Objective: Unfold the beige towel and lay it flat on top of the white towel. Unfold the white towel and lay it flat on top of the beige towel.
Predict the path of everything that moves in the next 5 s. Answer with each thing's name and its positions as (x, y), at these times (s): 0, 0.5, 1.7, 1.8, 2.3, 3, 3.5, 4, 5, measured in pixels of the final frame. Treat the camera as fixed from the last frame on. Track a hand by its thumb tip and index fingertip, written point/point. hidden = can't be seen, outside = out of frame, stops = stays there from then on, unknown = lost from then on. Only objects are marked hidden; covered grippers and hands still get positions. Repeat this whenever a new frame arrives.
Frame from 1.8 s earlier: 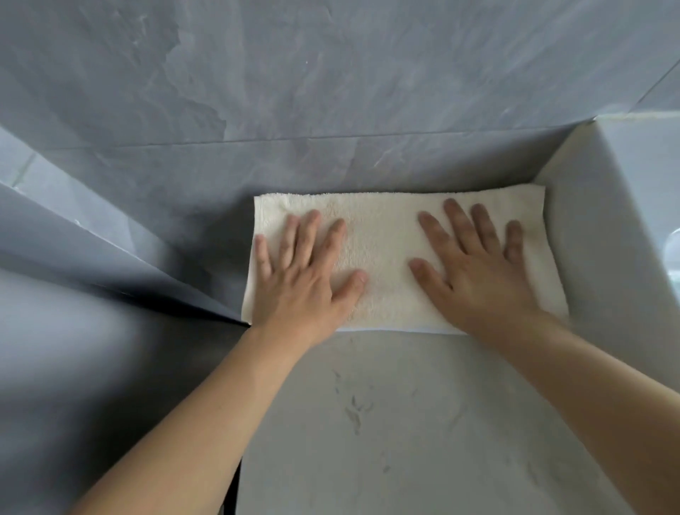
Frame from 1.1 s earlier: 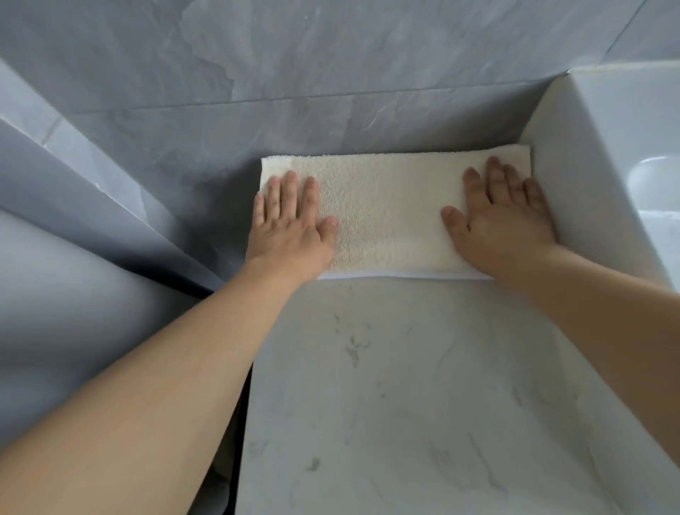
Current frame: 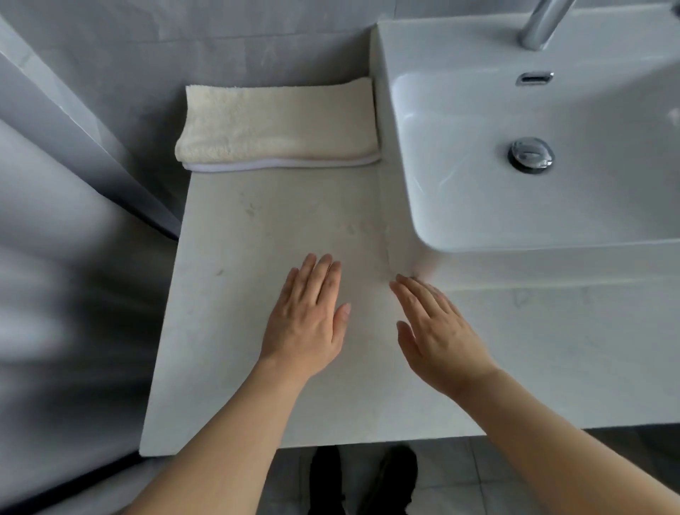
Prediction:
white towel with gold lettering: hidden outside outside outside outside outside outside outside (387, 304)
left hand: (343, 300)/(328, 267) (563, 347)/(540, 302) outside outside outside outside outside (671, 317)/(640, 300) (313, 301)/(293, 310)
right hand: (403, 322)/(397, 285) (613, 355)/(610, 311) outside outside outside outside outside outside (377, 291)/(371, 262)

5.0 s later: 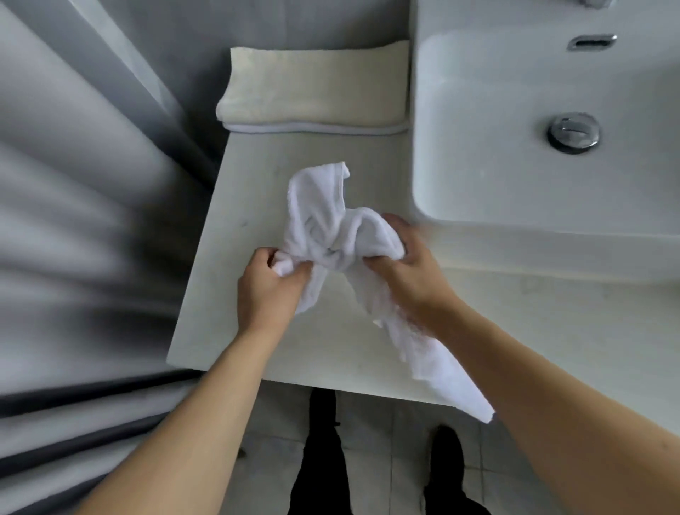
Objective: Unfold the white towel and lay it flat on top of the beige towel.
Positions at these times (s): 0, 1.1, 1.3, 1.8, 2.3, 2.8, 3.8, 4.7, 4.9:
white towel with gold lettering: (359, 260) (295, 207) (314, 209) (319, 212) (295, 147) (324, 155) (312, 144) (311, 172) (309, 170)
left hand: (310, 257)/(292, 262) (220, 158)/(210, 150) (208, 167)/(226, 163) (230, 143)/(218, 165) (158, 75)/(156, 70) (255, 93)/(252, 86) (240, 114)/(254, 110) (264, 171)/(254, 157) (262, 171)/(252, 157)
right hand: (361, 251)/(365, 225) (301, 137)/(316, 142) (334, 139)/(325, 122) (345, 123)/(337, 124) (382, 37)/(383, 53) (336, 101)/(348, 83) (338, 99)/(348, 78) stops

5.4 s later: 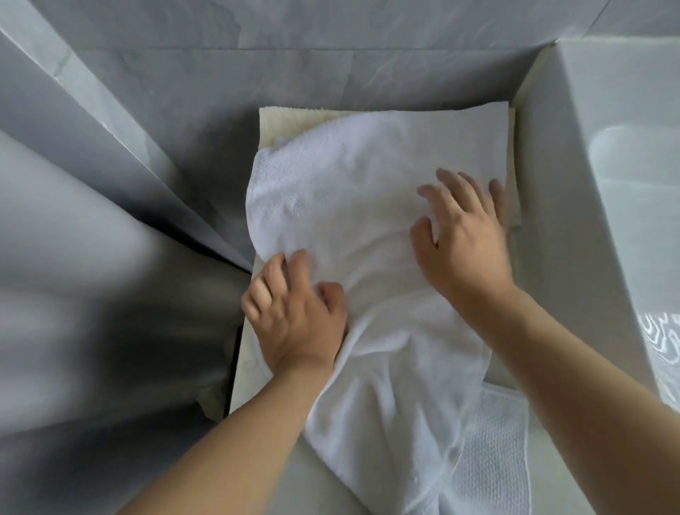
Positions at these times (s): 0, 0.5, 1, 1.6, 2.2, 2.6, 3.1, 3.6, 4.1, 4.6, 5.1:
white towel with gold lettering: (388, 303) (391, 313) (382, 325) (396, 335) (367, 328) (364, 342) (366, 354) (352, 440) (379, 477) (373, 408) (380, 366)
left hand: (322, 289)/(304, 265) (324, 283)/(304, 262) (258, 350)/(285, 318) (326, 350)/(338, 310) (277, 356)/(263, 388) (309, 504)/(314, 444) (311, 434)/(301, 421) (244, 455)/(234, 474) outside (300, 443)/(275, 383) (360, 355)/(343, 300)
right hand: (429, 217)/(425, 188) (454, 337)/(457, 297) (454, 341)/(459, 289) (454, 341)/(462, 285) (449, 318)/(458, 269) (450, 316)/(460, 268) (448, 366)/(465, 318) outside outside (416, 419)/(433, 360) (406, 286)/(411, 241)

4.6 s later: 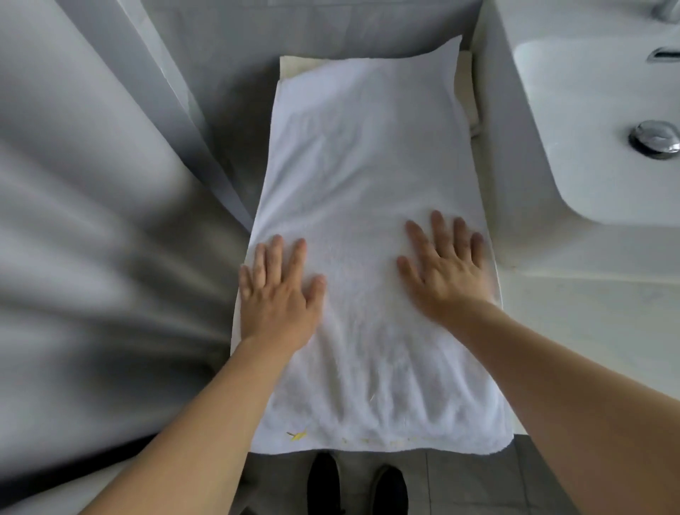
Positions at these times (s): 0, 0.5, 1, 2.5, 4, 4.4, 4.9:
white towel with gold lettering: (370, 250) (375, 232) (371, 204) (384, 193) (378, 223) (378, 237) (377, 238)
left hand: (316, 275)/(296, 236) (359, 219)/(346, 185) (293, 65)/(290, 79) (471, 87)/(463, 58) (361, 185)/(356, 155) (359, 186)/(354, 157) (365, 271)/(360, 231)
right hand: (402, 254)/(414, 217) (393, 164)/(396, 138) (394, 172)/(395, 148) (414, 172)/(425, 154) (419, 181)/(438, 161) (432, 256)/(439, 223) (433, 254)/(439, 219)

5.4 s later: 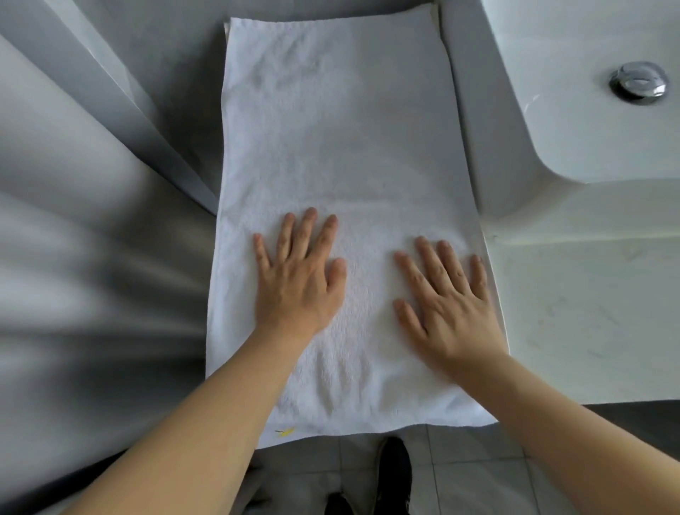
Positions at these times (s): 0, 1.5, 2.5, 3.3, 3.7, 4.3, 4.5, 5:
white towel with gold lettering: (348, 223) (354, 215) (353, 213) (347, 237) (350, 199) (329, 136) (322, 104) (336, 81)
left hand: (337, 258)/(331, 214) (309, 187)/(295, 150) (272, 219)/(243, 182) (238, 392)/(236, 404) (186, 337)/(183, 317) (188, 139)/(195, 161) (181, 69)/(188, 87) (222, 16)/(222, 24)
right hand: (401, 298)/(405, 251) (372, 180)/(378, 142) (388, 184)/(383, 159) (499, 391)/(500, 395) (501, 339)/(495, 340) (446, 121)/(440, 146) (434, 61)/(432, 94) outside

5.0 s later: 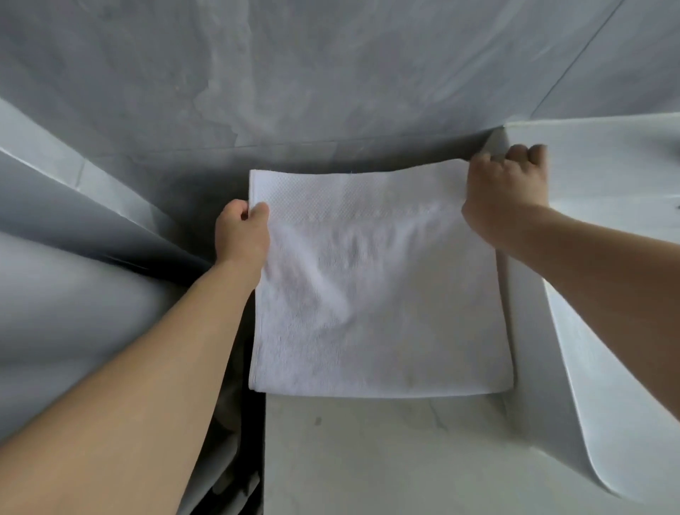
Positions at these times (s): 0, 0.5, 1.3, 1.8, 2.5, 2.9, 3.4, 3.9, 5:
left hand: (261, 205)/(261, 219) (268, 205)/(266, 215) (349, 224)/(337, 190) (337, 223)/(321, 185) (369, 315)/(363, 269) (369, 317)/(364, 268) (371, 338)/(368, 292) (370, 334)/(370, 290) (320, 345)/(300, 295)
right hand: (484, 193)/(483, 180) (480, 196)/(475, 172) (408, 223)/(413, 191) (416, 227)/(427, 192) (408, 315)/(410, 274) (410, 316)/(410, 275) (410, 317)/(404, 277) (419, 345)/(419, 304) (418, 343)/(418, 301)

